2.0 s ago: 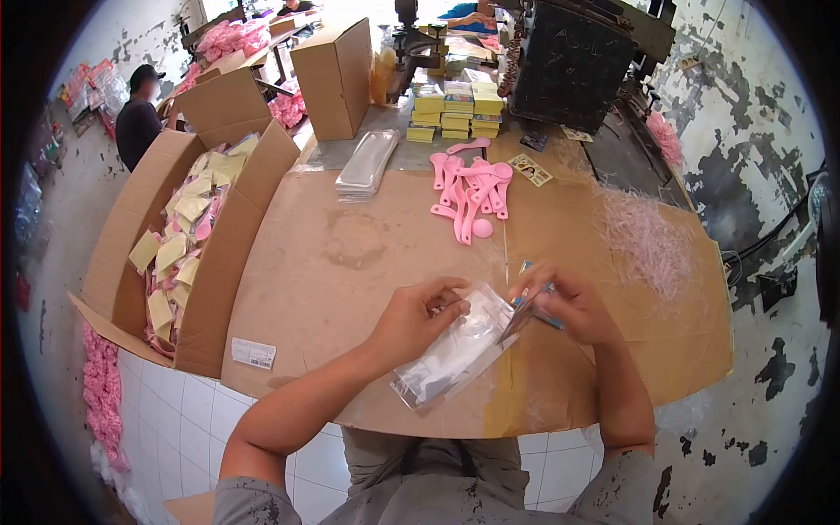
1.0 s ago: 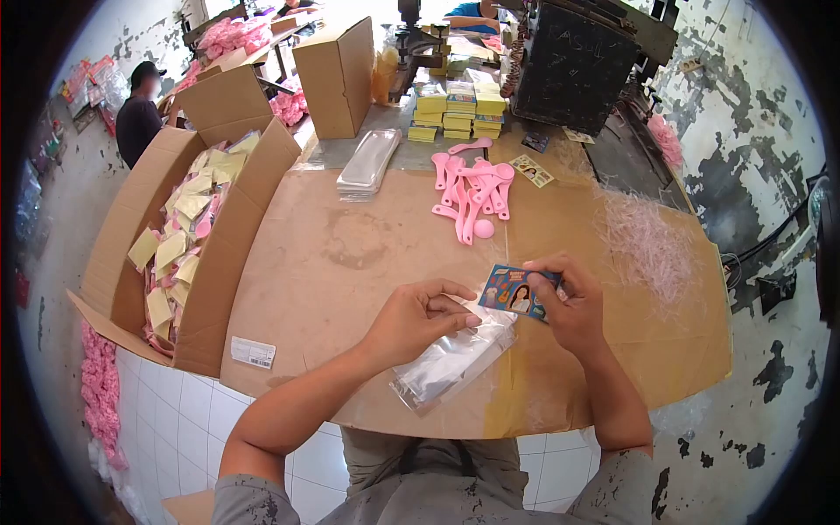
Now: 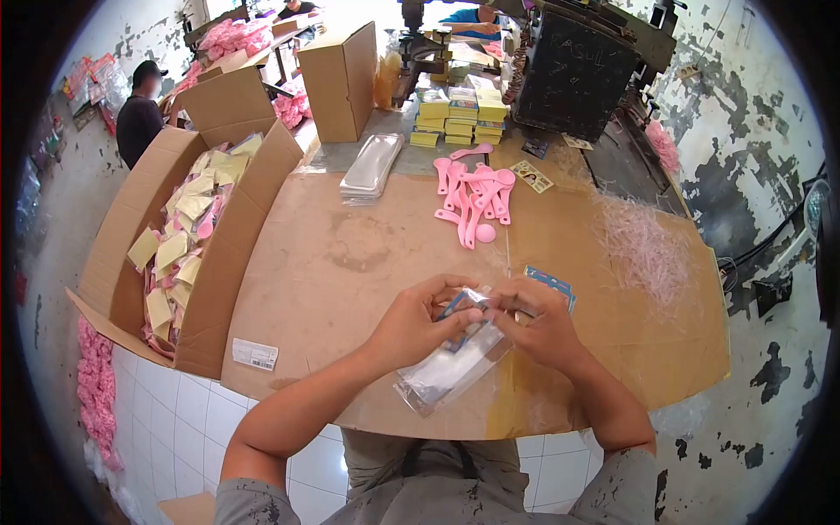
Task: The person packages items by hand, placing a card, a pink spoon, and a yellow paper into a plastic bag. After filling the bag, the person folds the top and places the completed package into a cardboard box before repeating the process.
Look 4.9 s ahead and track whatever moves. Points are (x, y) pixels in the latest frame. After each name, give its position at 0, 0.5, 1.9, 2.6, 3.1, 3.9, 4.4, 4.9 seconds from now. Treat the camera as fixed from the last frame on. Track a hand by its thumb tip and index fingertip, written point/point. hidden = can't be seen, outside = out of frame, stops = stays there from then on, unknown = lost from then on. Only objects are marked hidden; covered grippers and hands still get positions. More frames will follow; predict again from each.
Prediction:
clear plastic bag: (449, 336) (448, 341) (449, 339) (447, 333) (450, 340) (454, 354) (460, 356) (452, 368)
blue picture card with yellow back: (462, 319) (452, 333) (450, 330) (447, 320) (450, 329) (466, 355) (460, 366) (452, 375)
pile of pink spoons: (478, 198) (472, 199) (481, 241) stops
pink plastic spoon: hidden hidden hidden (500, 260) (507, 294) (468, 354) (463, 333) (467, 328)
left hand: (475, 314)/(476, 286) (465, 315)/(469, 287) (468, 300)/(473, 297) (461, 293)/(464, 272) (469, 309)/(477, 291) (470, 322)/(478, 275) (467, 321)/(477, 281) (464, 335)/(471, 290)
right hand: (491, 314)/(488, 299) (492, 183)/(488, 168) (507, 249)/(498, 235) (515, 258)/(506, 249) (522, 290)/(511, 285) (504, 314)/(498, 311) (507, 274)/(505, 259) (476, 297)/(481, 282)

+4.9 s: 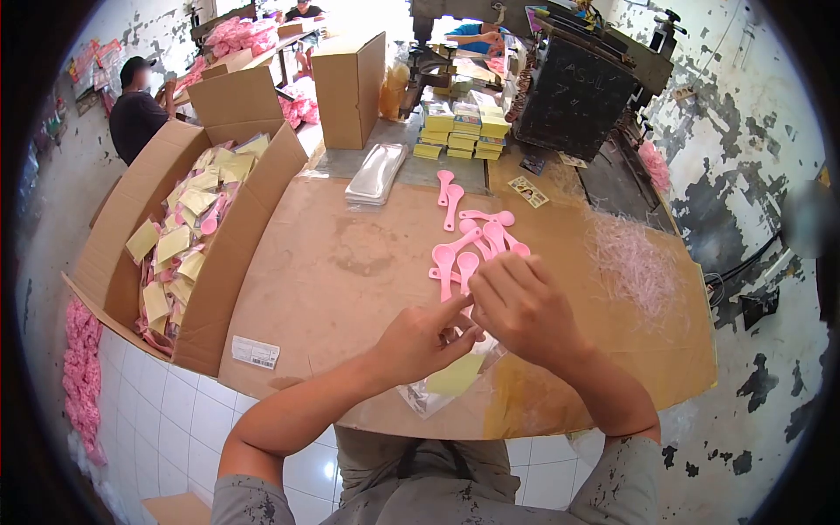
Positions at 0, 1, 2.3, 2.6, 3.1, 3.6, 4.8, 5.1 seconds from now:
clear plastic bag: (455, 367) (470, 339) (476, 339) (472, 329) (427, 261) (195, 238) stops
blue picture card with yellow back: (455, 374) (470, 345) (476, 347) (472, 335) (432, 269) (195, 238) stops
pink plastic spoon: (472, 328) (475, 322) (480, 319) (474, 309) (423, 240) hidden hidden hidden
blue picture card with yellow back: (539, 311) (539, 311) (539, 311) (539, 311) (539, 311) (539, 307) (479, 330) (467, 320)
left hand: (467, 336)/(475, 295) (471, 307)/(479, 294) (467, 314)/(478, 299) (461, 304)/(471, 287) (415, 268)/(421, 250) (460, 315)/(458, 299) (475, 320)/(477, 288) (468, 308)/(470, 277)
right hand: (481, 300)/(486, 287) (495, 314)/(489, 293) (506, 308)/(499, 289) (500, 322)/(492, 307) (530, 300)/(521, 283) (551, 305)/(556, 291) (502, 320)/(496, 304) (507, 283)/(493, 271)

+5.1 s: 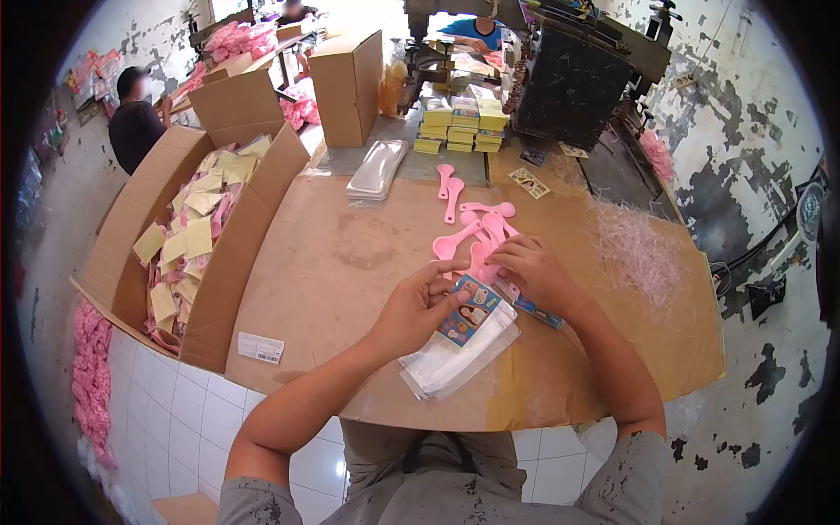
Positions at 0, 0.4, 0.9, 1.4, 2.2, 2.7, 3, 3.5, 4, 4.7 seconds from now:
clear plastic bag: (453, 328) (460, 330) (461, 335) (456, 338) (477, 337) (470, 345) (477, 335) (478, 321) (485, 318) (477, 321)
blue picture card with yellow back: (466, 310) (475, 312) (472, 322) (462, 330) (483, 331) (471, 347) (478, 339) (478, 322) (485, 319) (477, 330)
pink plastic spoon: (495, 265) (520, 254) (509, 268) (456, 336) (466, 355) (451, 369) (469, 365) (473, 350) (477, 346) (479, 346)
left hand: (467, 298)/(468, 267) (470, 302)/(477, 281) (472, 303)/(480, 286) (469, 296)/(478, 286) (473, 313)/(486, 284) (467, 316)/(479, 283) (469, 310)/(480, 276) (463, 286)/(476, 271) (468, 298)/(477, 281) (449, 268)/(460, 261)
right hand: (508, 273)/(493, 262) (530, 236)/(539, 207) (519, 250)/(529, 220) (501, 286)/(492, 269) (498, 293)/(494, 276) (486, 295)/(481, 280) (565, 254)/(565, 259) (619, 258)/(614, 237) (505, 299)/(498, 289) (497, 310)/(492, 299)

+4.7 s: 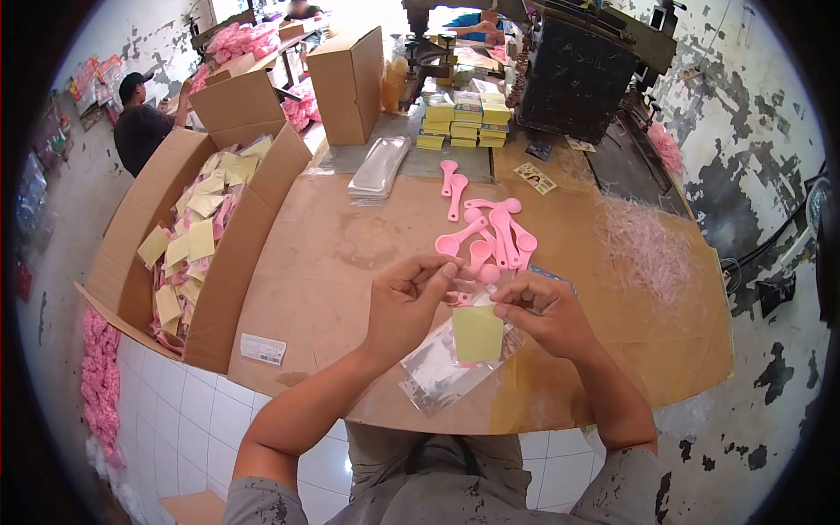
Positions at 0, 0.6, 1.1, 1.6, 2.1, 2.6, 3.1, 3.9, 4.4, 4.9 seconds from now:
clear plastic bag: (478, 324) (491, 321) (487, 327) (486, 324) (449, 260) (203, 242) stops
blue picture card with yellow back: (478, 333) (491, 320) (487, 326) (486, 321) (449, 260) (203, 242) stops
pink plastic spoon: (480, 349) (481, 349) (480, 358) (480, 356) (461, 303) hidden hidden hidden hidden hidden
blue picture card with yellow back: (540, 303) (540, 303) (540, 303) (540, 303) (540, 303) (551, 296) (556, 276) (531, 282) (490, 318) (459, 330)
left hand: (448, 269)/(461, 261) (474, 299)/(484, 282) (465, 302)/(477, 290) (469, 304)/(480, 288) (437, 284)/(439, 258) (474, 340)/(469, 320) (466, 314)/(464, 295) (466, 300)/(457, 260) (477, 324)/(478, 278) (471, 312)/(475, 283)
right hand: (499, 312)/(495, 300) (515, 298)/(509, 288) (523, 295)/(510, 293) (513, 302)/(510, 288) (531, 286)/(521, 268) (558, 303)/(561, 282) (558, 284)/(559, 271) (535, 285)/(536, 256) (505, 305)/(500, 285) (510, 242)/(518, 231)

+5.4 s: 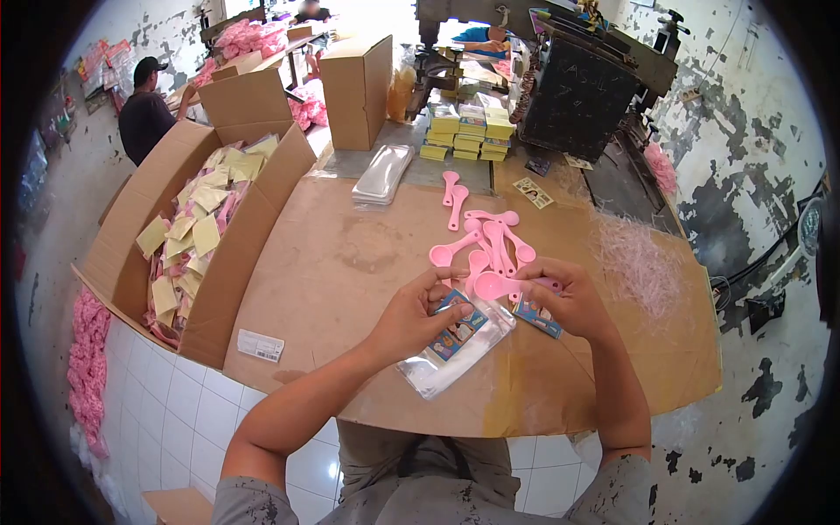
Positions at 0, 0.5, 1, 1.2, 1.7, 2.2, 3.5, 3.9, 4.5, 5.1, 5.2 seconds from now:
clear plastic bag: (453, 340) (455, 343) (457, 356) (455, 360) (471, 335) (467, 339) (458, 342) (453, 332) (465, 331) (481, 323) (480, 325)
blue picture card with yellow back: (455, 325) (456, 331) (464, 357) (456, 366) (475, 338) (467, 343) (459, 349) (453, 337) (464, 336) (481, 324) (480, 328)
pink plastic spoon: (512, 285) (505, 300) (461, 350) (457, 354) (473, 314) (472, 310) hidden (462, 311) (469, 306) hidden hidden
left hand: (469, 310)/(468, 276) (470, 317)/(475, 285) (477, 335)/(487, 314) (472, 339)/(484, 317) (477, 325)/(480, 295) (470, 316)/(478, 305) (472, 323)/(480, 286) (459, 298)/(463, 265) (461, 295)/(470, 283) (454, 301)/(462, 289) (452, 304)/(463, 293)
right hand: (524, 291)/(514, 283) (518, 301)/(513, 293) (491, 325)/(453, 287) (499, 332)/(479, 310) (496, 303)/(503, 296) (504, 284)/(501, 281) (530, 274)/(537, 265) (665, 277)/(658, 252) (487, 320)/(480, 295) (502, 302)/(496, 294) (503, 304)/(496, 297)

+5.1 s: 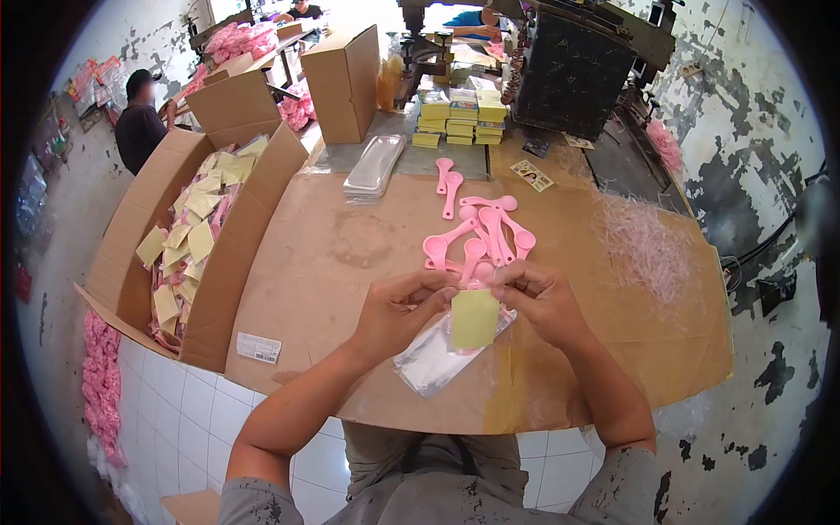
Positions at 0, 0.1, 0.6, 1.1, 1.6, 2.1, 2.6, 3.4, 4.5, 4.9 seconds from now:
clear plastic bag: (474, 318) (472, 319) (471, 323) (466, 325) (468, 312) (221, 201) stops
blue picture card with yellow back: (474, 319) (472, 323) (471, 326) (466, 328) (468, 312) (221, 201) stops
clear plastic bag: (444, 354) (444, 354) (444, 354) (444, 354) (444, 354) (444, 354) (445, 351) (455, 345) (450, 335) (454, 337)
blue picture card with yellow back: (510, 313) (510, 313) (510, 313) (510, 313) (510, 313) (510, 313) (510, 313) (539, 304) (505, 314) (504, 321)
left hand: (445, 296)/(454, 282) (444, 298)/(455, 286) (444, 300)/(458, 289) (452, 301)/(457, 288) (457, 304)/(459, 278) (285, 214)/(298, 195) (457, 312)/(453, 288) (452, 322)/(449, 309) (454, 322)/(455, 306) (458, 320)/(461, 300)
right hand: (497, 294)/(490, 286) (498, 296)/(490, 288) (502, 300)/(491, 293) (497, 307)/(489, 299) (492, 314)/(483, 284) (571, 249)/(566, 240) (690, 249)/(689, 233) (567, 286)/(567, 273) (518, 331)/(511, 321) (517, 333)/(509, 323)

